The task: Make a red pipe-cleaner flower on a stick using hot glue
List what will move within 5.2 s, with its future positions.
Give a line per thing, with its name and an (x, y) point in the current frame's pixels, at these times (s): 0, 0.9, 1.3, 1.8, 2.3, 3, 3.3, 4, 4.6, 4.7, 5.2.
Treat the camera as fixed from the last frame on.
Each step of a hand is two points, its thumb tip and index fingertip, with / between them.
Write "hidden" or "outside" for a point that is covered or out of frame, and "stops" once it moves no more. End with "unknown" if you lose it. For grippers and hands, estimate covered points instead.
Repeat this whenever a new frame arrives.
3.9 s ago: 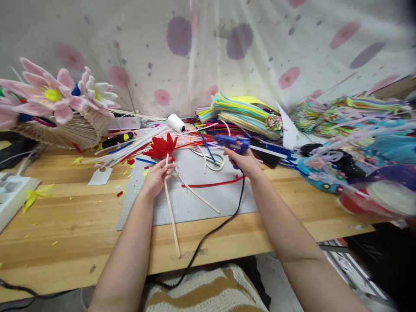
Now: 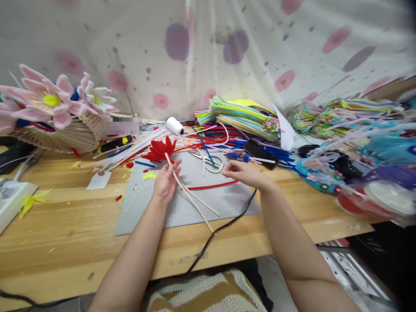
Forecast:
pale pink stem stick: (189, 196) (210, 193) (211, 196) (204, 195) (204, 197) (205, 197) (207, 197) (208, 193) stops
left hand: (173, 165)/(172, 165) (165, 163)/(166, 165) (173, 157)/(169, 161) (175, 159)/(174, 160) (175, 160)/(174, 162) (177, 162)/(177, 163) (179, 162)/(179, 163) stops
right hand: (222, 174)/(227, 176) (190, 157)/(189, 160) (186, 163)/(187, 167) (182, 159)/(187, 160) (178, 164)/(179, 165) (179, 162)/(179, 163) (179, 162)/(181, 162) (182, 161)/(181, 168) (182, 161)/(179, 167) stops

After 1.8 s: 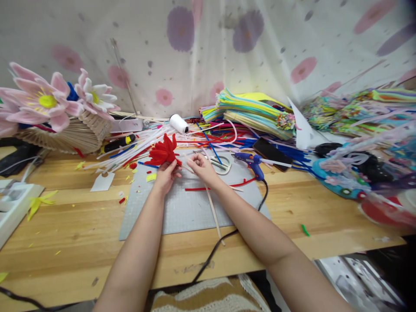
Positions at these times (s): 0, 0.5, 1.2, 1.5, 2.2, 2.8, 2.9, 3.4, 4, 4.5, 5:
pale pink stem stick: (211, 200) (210, 201) (211, 201) (213, 201) (214, 197) (217, 194) (217, 194) (216, 194) (215, 198) stops
right hand: (186, 161)/(191, 162) (182, 166)/(184, 166) (183, 164)/(183, 164) (184, 164)/(185, 164) (186, 163)/(185, 170) (186, 163)/(184, 168) (187, 163)/(183, 167) (186, 164)/(184, 165) stops

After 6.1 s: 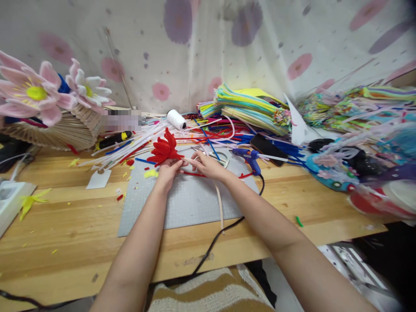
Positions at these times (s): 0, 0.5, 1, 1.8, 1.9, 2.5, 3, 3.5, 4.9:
red pipe-cleaner flower with stem: (165, 150) (164, 149) (161, 146) (158, 141) (158, 141) (162, 142) (166, 141) (155, 121) (167, 130)
pale pink stem stick: (217, 189) (216, 186) (213, 190) (207, 195) (207, 195) (221, 225) (223, 225) (198, 191) (113, 223)
left hand: (185, 161)/(184, 159) (183, 161)/(181, 159) (178, 159)/(179, 157) (171, 153)/(175, 156) (172, 153)/(175, 155) (176, 154)/(176, 157) (178, 153)/(179, 155) (167, 137)/(166, 140) (160, 148)/(152, 149)
right hand: (189, 162)/(191, 161) (205, 144)/(208, 153) (181, 161)/(183, 168) (171, 163)/(173, 169) (171, 165)/(173, 168) (173, 161)/(172, 166) (174, 164)/(174, 171) (174, 166)/(174, 170) (201, 162)/(197, 168)

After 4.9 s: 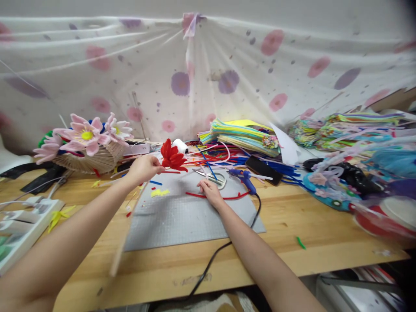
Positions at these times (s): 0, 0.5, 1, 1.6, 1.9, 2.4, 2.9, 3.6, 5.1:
red pipe-cleaner flower with stem: (172, 156) (181, 160) (182, 160) (181, 160) (181, 160) (172, 162) (169, 164) (173, 169) (166, 169)
pale pink stem stick: (125, 232) (146, 230) (148, 236) (147, 235) (147, 232) (143, 234) (134, 230) hidden (203, 228)
left hand: (166, 170)/(160, 171) (183, 174)/(174, 177) (183, 177)/(178, 179) (184, 175)/(176, 178) (184, 175)/(176, 178) (175, 176)/(167, 179) (167, 178)/(162, 179) (160, 176)/(161, 176) (172, 177)/(173, 181)
right hand: (201, 182)/(197, 187) (192, 174)/(208, 158) (178, 167)/(200, 151) (182, 168)/(206, 152) unknown

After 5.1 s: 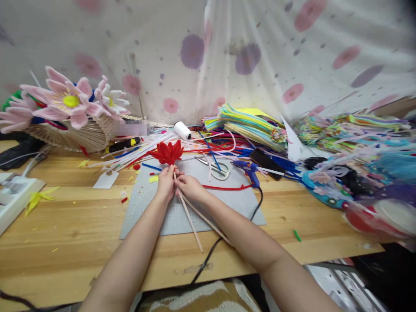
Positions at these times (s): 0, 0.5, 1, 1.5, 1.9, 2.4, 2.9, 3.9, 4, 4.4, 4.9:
red pipe-cleaner flower with stem: (168, 153) (155, 149) (156, 149) (163, 151) (164, 152) (164, 154) (167, 154) (177, 153) stops
pale pink stem stick: (205, 218) (184, 212) (185, 211) (185, 218) (184, 219) (188, 225) (190, 230) (189, 223) stops
blue hot glue gun: (249, 169) (249, 169) (249, 169) (249, 169) (249, 169) (249, 169) (247, 167) (201, 160) stops
long red pipe cleaner: hidden (209, 135) (205, 137) (205, 139) (209, 136) (208, 146) stops
left hand: (174, 163)/(175, 167) (161, 159)/(163, 164) (163, 160)/(164, 164) (169, 163)/(173, 162) (172, 166)/(173, 164) (173, 166)/(172, 166) (177, 166)/(176, 168) (186, 174)/(185, 168) stops
right hand: (174, 181)/(175, 188) (187, 152)/(186, 142) (172, 143)/(174, 145) (182, 162)/(181, 166) (187, 166)/(185, 170) (226, 177)/(227, 180) (241, 172)/(246, 172) (198, 167)/(203, 170) stops

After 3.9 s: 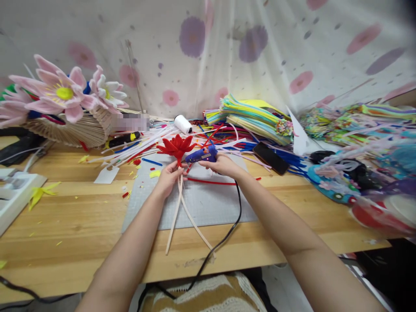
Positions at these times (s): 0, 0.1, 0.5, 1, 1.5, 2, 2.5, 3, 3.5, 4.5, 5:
red pipe-cleaner flower with stem: (177, 147) (177, 148) (178, 147) (177, 147) (177, 147) (177, 147) (176, 146) (177, 147) (184, 149) (179, 148) (166, 144)
blue hot glue gun: (202, 155) (201, 156) (201, 155) (201, 154) (201, 155) (201, 153) (201, 153) (208, 154) (220, 155) (249, 151) (253, 162)
left hand: (187, 170)/(186, 164) (186, 169)/(186, 163) (186, 169)/(185, 162) (186, 169)/(186, 162) (186, 169)/(185, 161) (186, 168)/(185, 161) (186, 169)/(185, 162) (186, 168)/(186, 162) (192, 171)/(192, 165) (187, 169)/(187, 163) (176, 162)/(175, 154)
right hand: (199, 162)/(204, 166) (198, 163)/(203, 165) (198, 163)/(203, 166) (197, 161)/(202, 164) (197, 162)/(200, 162) (197, 160)/(199, 159) (196, 160)/(198, 156) (205, 162)/(207, 164) (216, 163)/(221, 169) (239, 157)/(238, 161) (246, 165)/(250, 164)

